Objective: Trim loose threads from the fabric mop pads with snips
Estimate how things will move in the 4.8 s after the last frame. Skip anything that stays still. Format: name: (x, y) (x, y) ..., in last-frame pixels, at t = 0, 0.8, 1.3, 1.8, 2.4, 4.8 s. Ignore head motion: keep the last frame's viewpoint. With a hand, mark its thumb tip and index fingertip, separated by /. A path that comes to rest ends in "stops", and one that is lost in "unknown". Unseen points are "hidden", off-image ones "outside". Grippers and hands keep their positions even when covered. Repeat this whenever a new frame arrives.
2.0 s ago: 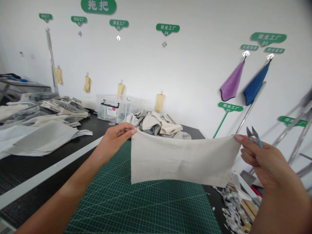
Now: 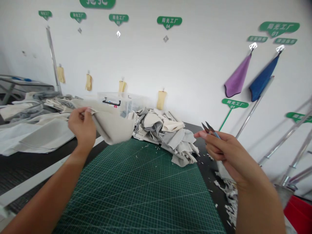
cream fabric mop pad: (111, 125) (92, 134) (85, 133) stops
grey fabric mop pad: (179, 138) (179, 138) (179, 138) (179, 138) (178, 137) (214, 144)
blue-handled thread snips: (213, 132) (220, 132) (219, 132) (210, 130) (175, 146) outside
left hand: (91, 111)/(92, 109) (91, 140)/(88, 139) (101, 141)/(100, 138) (89, 139)/(89, 140) (123, 137)/(125, 135) (139, 137)/(144, 134)
right hand: (203, 134)/(197, 136) (210, 135)/(204, 136) (210, 134)/(204, 135) (202, 132)/(199, 138) (173, 147)/(176, 145) (293, 104)/outside

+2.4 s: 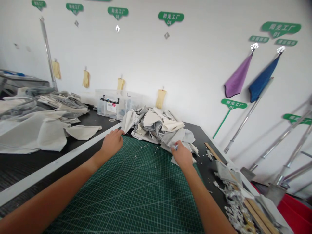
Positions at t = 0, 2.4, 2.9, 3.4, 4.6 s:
grey fabric mop pad: (178, 138) (222, 149) (178, 202) (160, 205) (158, 204)
blue-handled thread snips: (175, 147) outside (284, 164) (203, 167) (141, 163)
left hand: (121, 137)/(124, 134) (140, 138)/(144, 135) (127, 146)/(131, 145) (134, 160)/(137, 161) (135, 160)/(136, 159)
right hand: (173, 147)/(176, 146) outside (251, 164)/(277, 189) (193, 168)/(192, 172) (141, 164)/(140, 164)

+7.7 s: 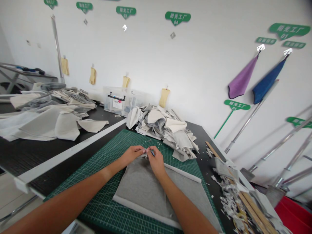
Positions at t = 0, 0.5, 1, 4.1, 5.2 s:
grey fabric mop pad: (160, 192) (159, 192) (160, 192) (150, 185) (143, 193)
blue-handled thread snips: (152, 151) hidden hidden hidden (151, 144)
left hand: (145, 150)/(146, 154) (145, 149)/(146, 152) (145, 150)/(146, 152) (145, 141)/(141, 142) (143, 143)/(143, 144)

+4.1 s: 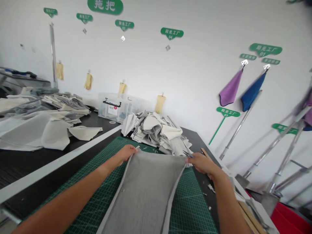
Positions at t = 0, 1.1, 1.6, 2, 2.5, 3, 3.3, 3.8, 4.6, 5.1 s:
grey fabric mop pad: (145, 198) (137, 207) (137, 207) (137, 206) stops

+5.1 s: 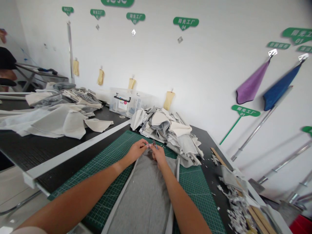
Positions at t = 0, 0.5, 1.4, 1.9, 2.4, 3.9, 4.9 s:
grey fabric mop pad: (146, 196) (139, 190) (173, 159) (170, 193) (166, 193) stops
blue-handled thread snips: (156, 146) (166, 136) (245, 128) (241, 169) (213, 173) (148, 156) (151, 155)
left hand: (149, 146)/(148, 145) (145, 147)/(146, 147) (128, 143)/(133, 138) (133, 160)/(137, 158) (143, 155)/(144, 152) (144, 154)/(144, 153) (145, 151)/(146, 151)
right hand: (151, 144)/(150, 148) (160, 135)/(161, 140) (230, 125)/(233, 134) (228, 165)/(244, 183) (203, 170)/(203, 176) (146, 156)/(146, 156) (148, 153)/(146, 157)

